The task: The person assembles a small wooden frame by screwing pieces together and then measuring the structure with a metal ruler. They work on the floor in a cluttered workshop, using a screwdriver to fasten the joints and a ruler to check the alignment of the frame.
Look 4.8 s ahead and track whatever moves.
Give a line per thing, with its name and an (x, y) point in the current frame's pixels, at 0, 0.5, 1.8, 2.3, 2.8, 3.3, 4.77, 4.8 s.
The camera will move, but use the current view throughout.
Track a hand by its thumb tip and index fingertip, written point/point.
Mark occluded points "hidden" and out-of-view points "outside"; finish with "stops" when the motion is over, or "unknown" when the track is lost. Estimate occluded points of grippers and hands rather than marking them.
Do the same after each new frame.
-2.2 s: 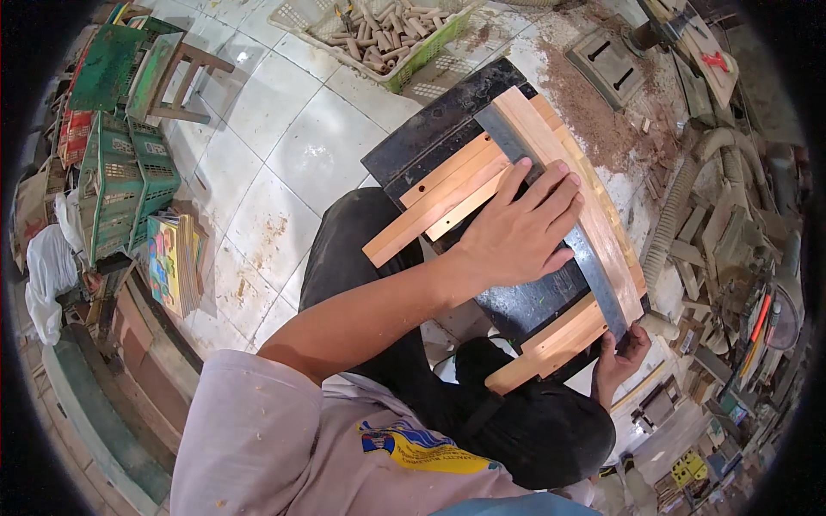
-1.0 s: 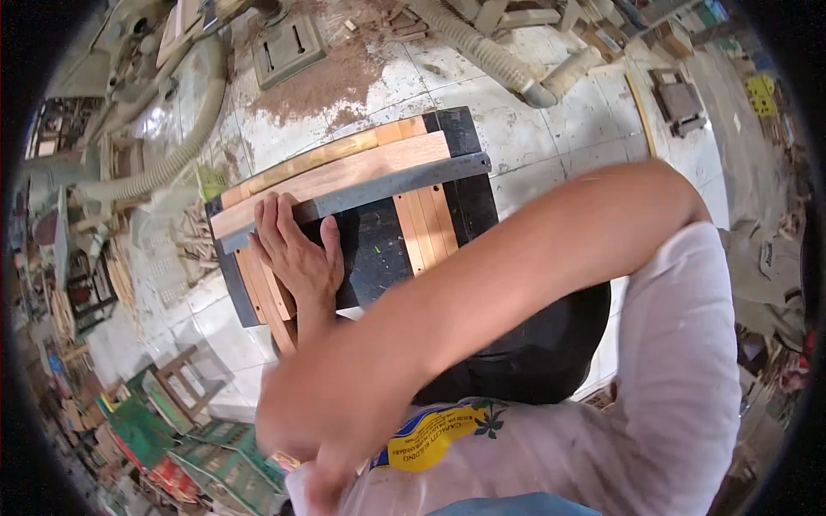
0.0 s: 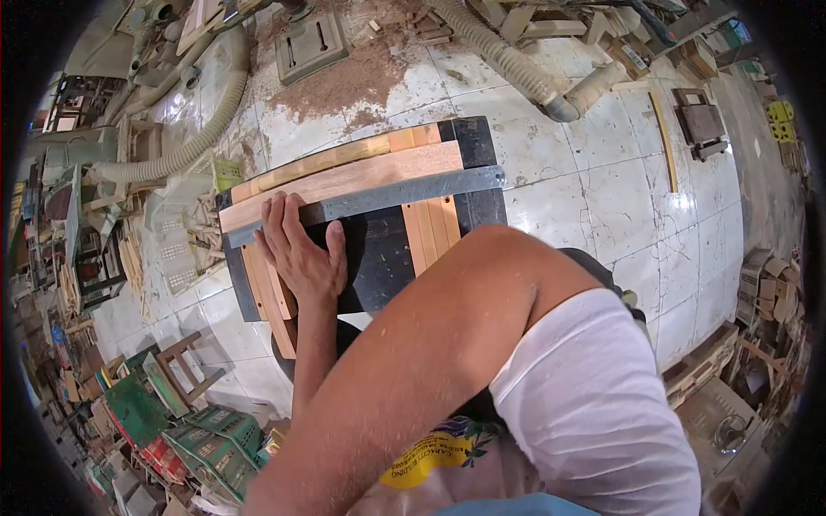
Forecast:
long steel ruler: (363, 201) (351, 198) (330, 197) (342, 193) (343, 184) (368, 156) (385, 184) (381, 180)
left hand: (336, 220)/(290, 197) (339, 218)/(294, 195) (352, 208)/(304, 187) (349, 208)/(300, 188) (346, 209)/(301, 188) (345, 217)/(312, 200) (336, 217)/(325, 208) (335, 219)/(325, 209)
right hand: outside (208, 194)/(206, 162) (347, 160)/(305, 142) (381, 200)/(346, 170) (387, 172)/(365, 165) (421, 133)/(421, 110) (310, 358)/(303, 354) (306, 358)/(300, 354)

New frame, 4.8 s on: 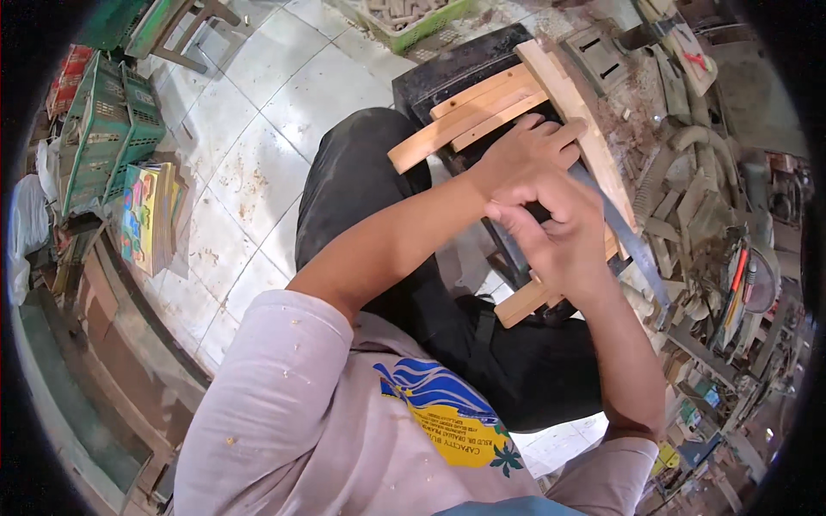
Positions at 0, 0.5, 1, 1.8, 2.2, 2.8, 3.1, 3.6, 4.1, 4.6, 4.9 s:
long steel ruler: (612, 215) (614, 222) (586, 187) (614, 226) (581, 199) (582, 185) (573, 182) (563, 192) (558, 180) (558, 173) (557, 171)
left hand: (557, 172)/(562, 159) (564, 175)/(561, 157) (549, 167)/(559, 155) (547, 161)/(560, 150) (558, 185)/(571, 152) (547, 113)/(552, 84) (516, 71)/(487, 22) (501, 88)/(475, 45) (497, 102)/(484, 52) (511, 90)/(499, 68) (512, 84)/(502, 68)
right hand: (493, 211)/(504, 205) (517, 203)/(518, 193) (631, 162)/(639, 160) (716, 249)/(720, 242) (618, 279)/(633, 267) (601, 273)/(616, 266) (598, 270)/(612, 270) (599, 275)/(607, 266) (588, 267)/(614, 234) (604, 262)/(618, 241) (606, 263)/(619, 243)

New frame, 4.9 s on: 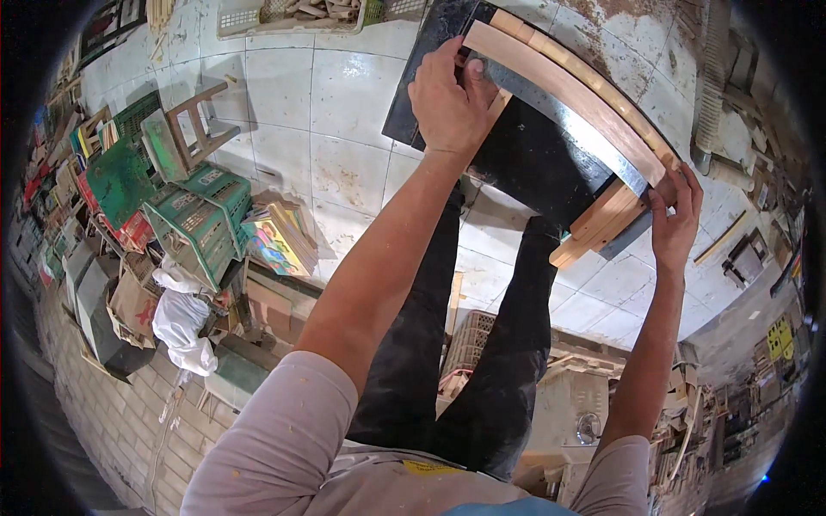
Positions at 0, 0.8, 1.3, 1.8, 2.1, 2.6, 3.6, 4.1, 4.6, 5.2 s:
left hand: (479, 62)/(461, 43) (455, 58)/(447, 47) (446, 54)/(441, 47) (453, 54)/(440, 45) (463, 58)/(450, 46) (492, 70)/(463, 45) (483, 65)/(462, 49) stops
right hand: (658, 191)/(671, 167) (670, 200)/(670, 185) (663, 193)/(668, 179) (636, 198)/(667, 164) (645, 197)/(671, 164) (649, 196)/(674, 163) stops

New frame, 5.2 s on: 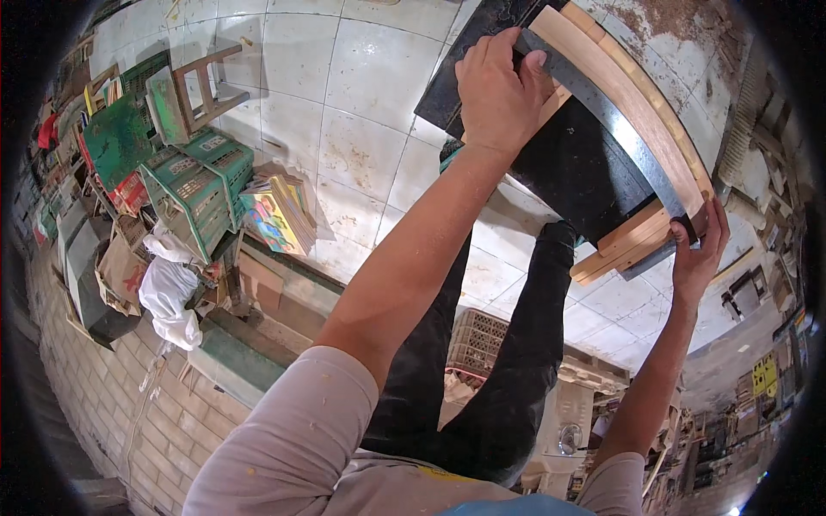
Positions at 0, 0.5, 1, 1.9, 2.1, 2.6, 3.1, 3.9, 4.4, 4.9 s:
long steel ruler: (619, 126) (621, 126) (622, 127) (621, 127) (620, 126) (622, 129) (624, 138) (624, 144) stops
left hand: (544, 56)/(515, 35) (540, 59)/(518, 34) (540, 56)/(517, 34) (537, 57)/(516, 35) (538, 56)/(515, 36) (538, 57)/(514, 35) (520, 44)/(487, 22) (625, 107)/(630, 61) stops

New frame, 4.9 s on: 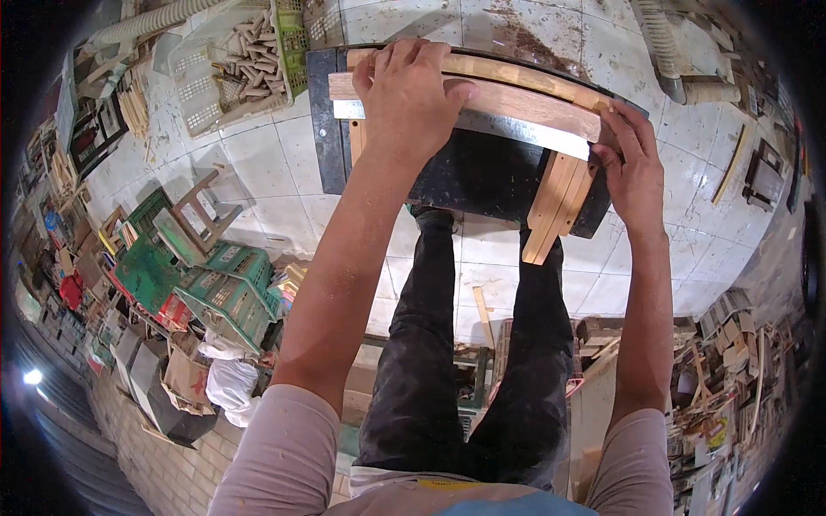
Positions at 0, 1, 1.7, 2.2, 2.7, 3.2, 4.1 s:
long steel ruler: (480, 123) (516, 123) (519, 119) (524, 122) (518, 113) stops
left hand: (468, 88)/(444, 48) (446, 67)/(420, 28) (434, 63)/(392, 28) (425, 69)/(384, 23) (445, 65)/(402, 23) (432, 60)/(405, 34) (441, 63)/(404, 31)
right hand: (601, 147)/(607, 108) (619, 169)/(650, 138) (601, 173)/(595, 170) (605, 157)/(595, 162) (607, 153)/(600, 160) (610, 152)/(603, 155) (605, 154)/(597, 158)

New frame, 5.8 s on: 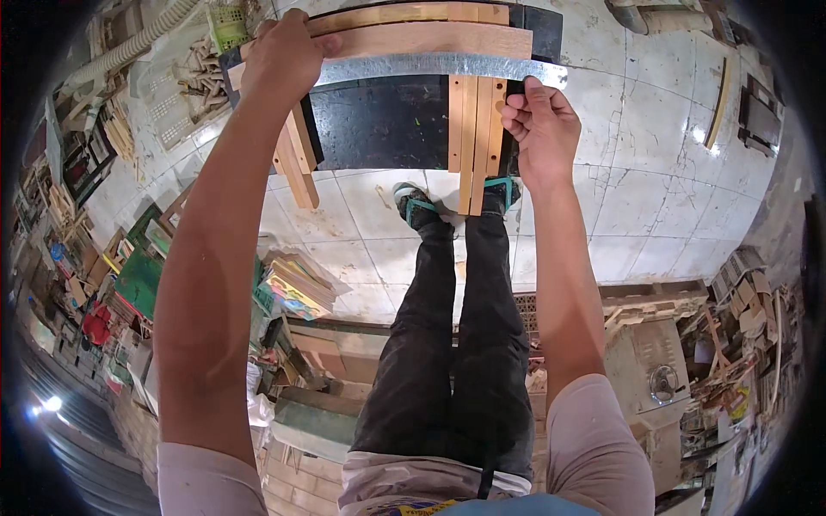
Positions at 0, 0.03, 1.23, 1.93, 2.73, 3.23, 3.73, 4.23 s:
long steel ruler: (413, 63) (413, 63) (410, 54) (404, 59) (568, 85) (619, 103) (626, 104) (628, 100)
left hand: (330, 37)/(300, 18) (331, 36)/(300, 16) (353, 25)/(324, 12) (335, 32)/(305, 18) (329, 34)/(297, 16) stops
right hand: (531, 82)/(525, 95) (531, 80)/(524, 94) (532, 71)/(529, 80) (518, 73)/(516, 82) (612, 99)/(607, 98) (661, 122)/(653, 124) (667, 122)/(660, 125) (671, 122)/(664, 122)

